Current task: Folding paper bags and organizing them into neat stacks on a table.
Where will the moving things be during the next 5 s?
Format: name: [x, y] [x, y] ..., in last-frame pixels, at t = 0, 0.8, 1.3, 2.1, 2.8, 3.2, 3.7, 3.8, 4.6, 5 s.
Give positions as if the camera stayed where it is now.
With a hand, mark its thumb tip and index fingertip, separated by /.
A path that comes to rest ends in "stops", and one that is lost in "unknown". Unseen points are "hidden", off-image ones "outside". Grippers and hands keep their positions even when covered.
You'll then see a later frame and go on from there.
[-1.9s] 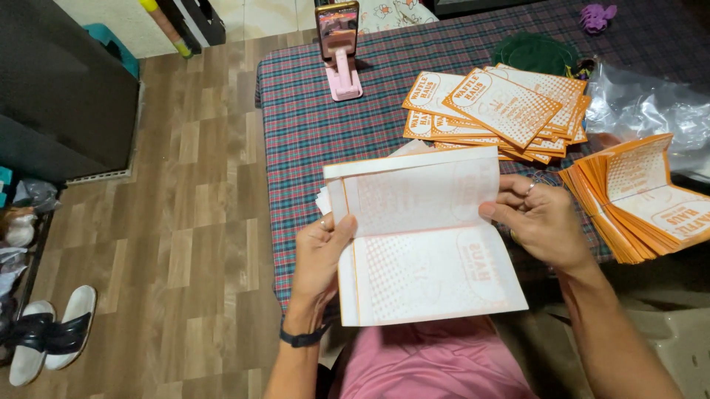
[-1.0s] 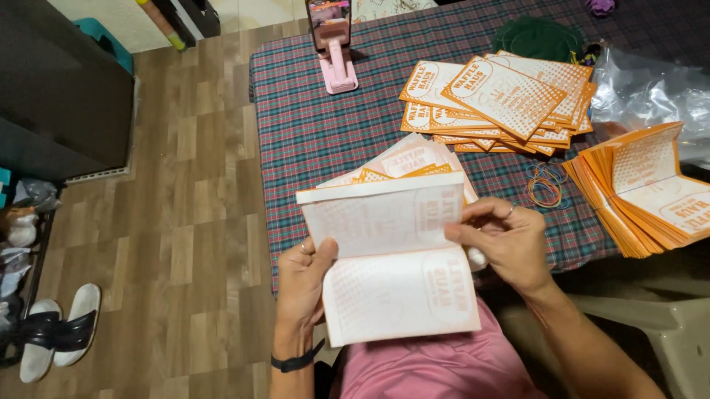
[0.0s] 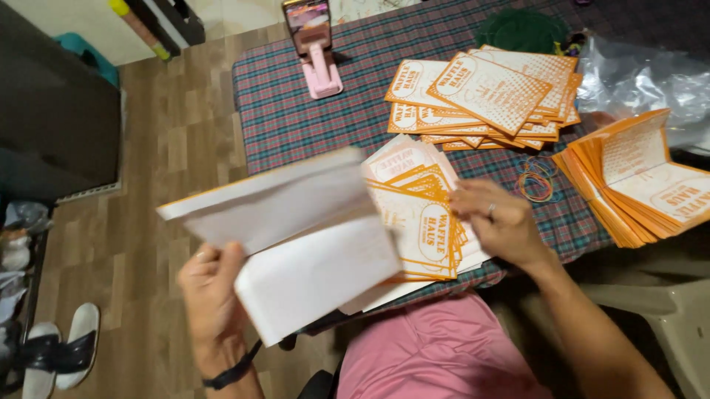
orange and white paper bag: [294, 238] [408, 229] [421, 233] hidden hidden hidden hidden hidden hidden hidden
orange and white paper bag: [489, 93] [493, 92] [432, 134] [448, 178] [338, 233] [226, 240] [403, 257] [407, 257] [589, 219] [536, 244]
orange and white paper bag: hidden hidden hidden hidden [436, 214] [397, 224] hidden hidden hidden hidden
orange and white paper bag: hidden hidden hidden hidden hidden hidden hidden hidden [419, 213] [394, 215]
left hand: [239, 244]/[241, 249] [358, 197]/[388, 190] [436, 187]/[409, 133] [382, 179]/[373, 207] [321, 211]/[326, 221] [165, 257]/[174, 262] [335, 247]/[341, 235] [335, 247]/[341, 235] [336, 219]/[357, 208] [338, 233]/[360, 214]
right hand: [470, 206]/[453, 207] [520, 104]/[516, 101] [439, 176]/[437, 163] [500, 161]/[550, 88] [481, 180]/[481, 167] [452, 226]/[431, 222] [451, 220]/[459, 203] [455, 221]/[463, 197] [632, 185]/[638, 160] [561, 195]/[564, 182]

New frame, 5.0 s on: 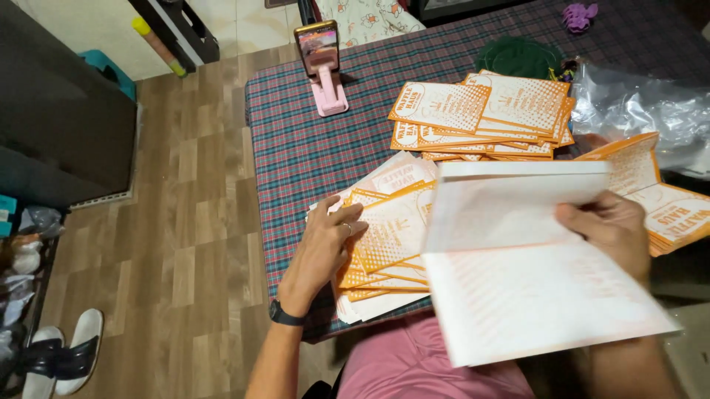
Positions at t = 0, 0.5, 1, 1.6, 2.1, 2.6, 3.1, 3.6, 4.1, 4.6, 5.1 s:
orange and white paper bag: [532, 257] [340, 265] [233, 291] [410, 260] [266, 251] [318, 216] [415, 230] [407, 225] [428, 239] hidden hidden
orange and white paper bag: hidden hidden hidden hidden [432, 214] [432, 239] hidden hidden hidden hidden hidden
orange and white paper bag: [439, 106] [439, 106] [439, 106] [439, 106] [439, 106] [439, 106] [439, 106] [457, 115] [460, 148] [454, 183] [440, 217]
left hand: [343, 244]/[365, 226] [332, 243]/[342, 237] [164, 293]/[179, 289] [343, 253]/[348, 243] [205, 259]/[214, 267] [252, 219]/[254, 207] [351, 222]/[377, 220] [374, 209]/[393, 189] [452, 211]/[425, 155] [441, 213]/[452, 175] [386, 213]/[395, 208]
right hand: [557, 212]/[560, 199] [466, 209]/[469, 194] [453, 236]/[440, 235] [460, 237]/[462, 224] [484, 212]/[491, 193] [456, 234]/[438, 225] [484, 128]/[480, 114] [490, 130]/[483, 125] [445, 190]/[450, 160] [445, 220]/[433, 206] [501, 192]/[512, 167]

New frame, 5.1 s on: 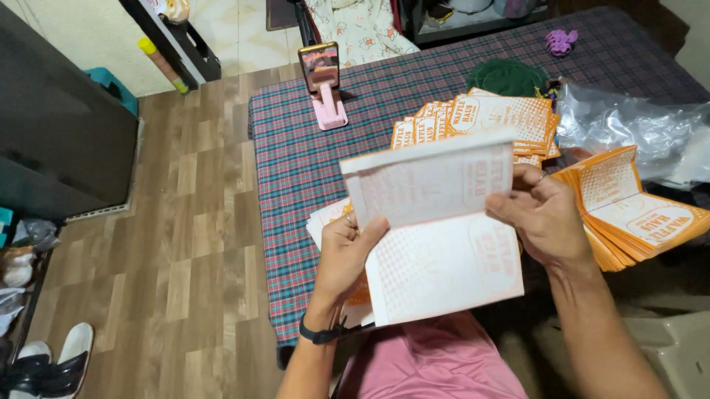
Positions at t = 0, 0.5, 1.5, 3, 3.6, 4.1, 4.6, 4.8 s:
orange and white paper bag: [435, 224] [422, 237] [183, 170] [267, 267] [392, 271] [255, 260] [421, 232] [410, 245]
left hand: [384, 221]/[392, 216] [367, 221]/[374, 212] [152, 199]/[159, 195] [210, 277]/[217, 280] [330, 263]/[334, 257] [206, 271]/[209, 262] [387, 218]/[398, 214] [358, 231]/[377, 237]
right hand: [491, 201]/[501, 178] [476, 205]/[483, 185] [513, 200]/[499, 168] [442, 256]/[429, 250] [451, 241]/[452, 213] [444, 246]/[430, 246] [504, 143]/[504, 130] [510, 155]/[511, 147]

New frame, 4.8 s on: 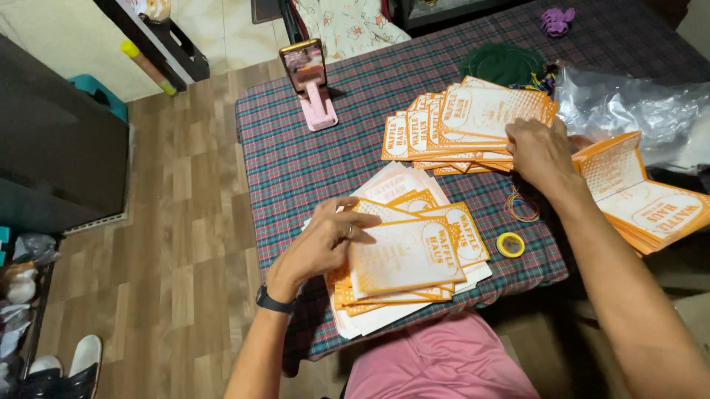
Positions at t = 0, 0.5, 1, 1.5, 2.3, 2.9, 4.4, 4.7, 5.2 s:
orange and white paper bag: [495, 114] [423, 145] [405, 160] [422, 208] [418, 233] [292, 247] [552, 231] [543, 259] [394, 254]
orange and white paper bag: hidden hidden hidden hidden hidden hidden [380, 264] [395, 250] hidden
left hand: [352, 239]/[372, 244] [463, 218]/[437, 158] [415, 206]/[389, 161] [406, 216]/[413, 183] [352, 222]/[357, 219] [249, 257]/[254, 263] [314, 251]/[324, 239] [344, 242]/[356, 239] [342, 255]/[343, 246]
right hand: [507, 146]/[508, 137] [459, 160]/[446, 137] [424, 209]/[416, 189] [415, 221]/[407, 212] [465, 207]/[477, 191] [483, 203]/[489, 188] [599, 210]/[597, 170] [559, 209]/[560, 193] [457, 215]/[458, 188]

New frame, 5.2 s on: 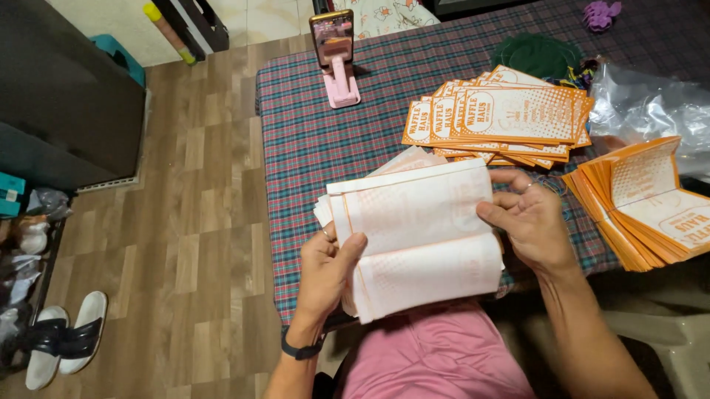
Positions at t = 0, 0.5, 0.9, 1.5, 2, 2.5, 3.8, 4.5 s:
orange and white paper bag: [413, 238] [235, 269] [397, 270] [491, 237] [520, 248] [408, 239] [437, 260] hidden
orange and white paper bag: hidden hidden hidden [379, 244] [399, 235] hidden hidden hidden
orange and white paper bag: [518, 113] [518, 113] [518, 113] [518, 113] [518, 113] [518, 113] [426, 145] [444, 193]
left hand: [360, 235]/[361, 226] [186, 272]/[183, 255] [344, 252]/[345, 239] [352, 226]/[347, 245] [348, 236]/[383, 229] [335, 208]/[352, 188] [437, 215]/[398, 158] [431, 236]/[433, 186]
right hand: [479, 207]/[483, 179] [465, 232]/[456, 235] [454, 247]/[462, 226] [565, 218]/[571, 195] [567, 206]/[579, 187] [459, 249]/[443, 247] [443, 214]/[436, 193] [435, 231]/[435, 222]

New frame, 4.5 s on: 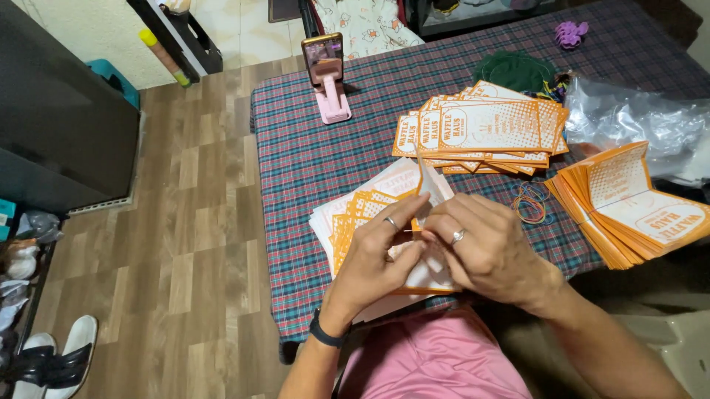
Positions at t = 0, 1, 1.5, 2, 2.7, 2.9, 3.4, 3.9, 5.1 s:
orange and white paper bag: [433, 199] [439, 243] [255, 252] [398, 273] [272, 271] [255, 284] [396, 281] [269, 271] [412, 240]
orange and white paper bag: hidden hidden hidden hidden [434, 243] [399, 235] hidden hidden hidden
orange and white paper bag: [488, 125] [488, 125] [488, 125] [488, 125] [488, 125] [488, 125] [488, 125] [488, 125] [475, 131]
left hand: [423, 241]/[423, 194] [367, 233]/[374, 230] [199, 257]/[209, 258] [338, 256]/[345, 248] [217, 278]/[223, 278] [203, 289]/[206, 279] [338, 266]/[346, 264] [211, 276]/[218, 273] [385, 221]/[407, 197]
right hand: [426, 236]/[425, 227] [483, 216]/[491, 197] [474, 232]/[467, 223] [445, 246]/[453, 234] [485, 226]/[484, 216] [453, 252]/[438, 250] [446, 252]/[450, 233] [491, 225]/[509, 191] [512, 145]/[508, 141]

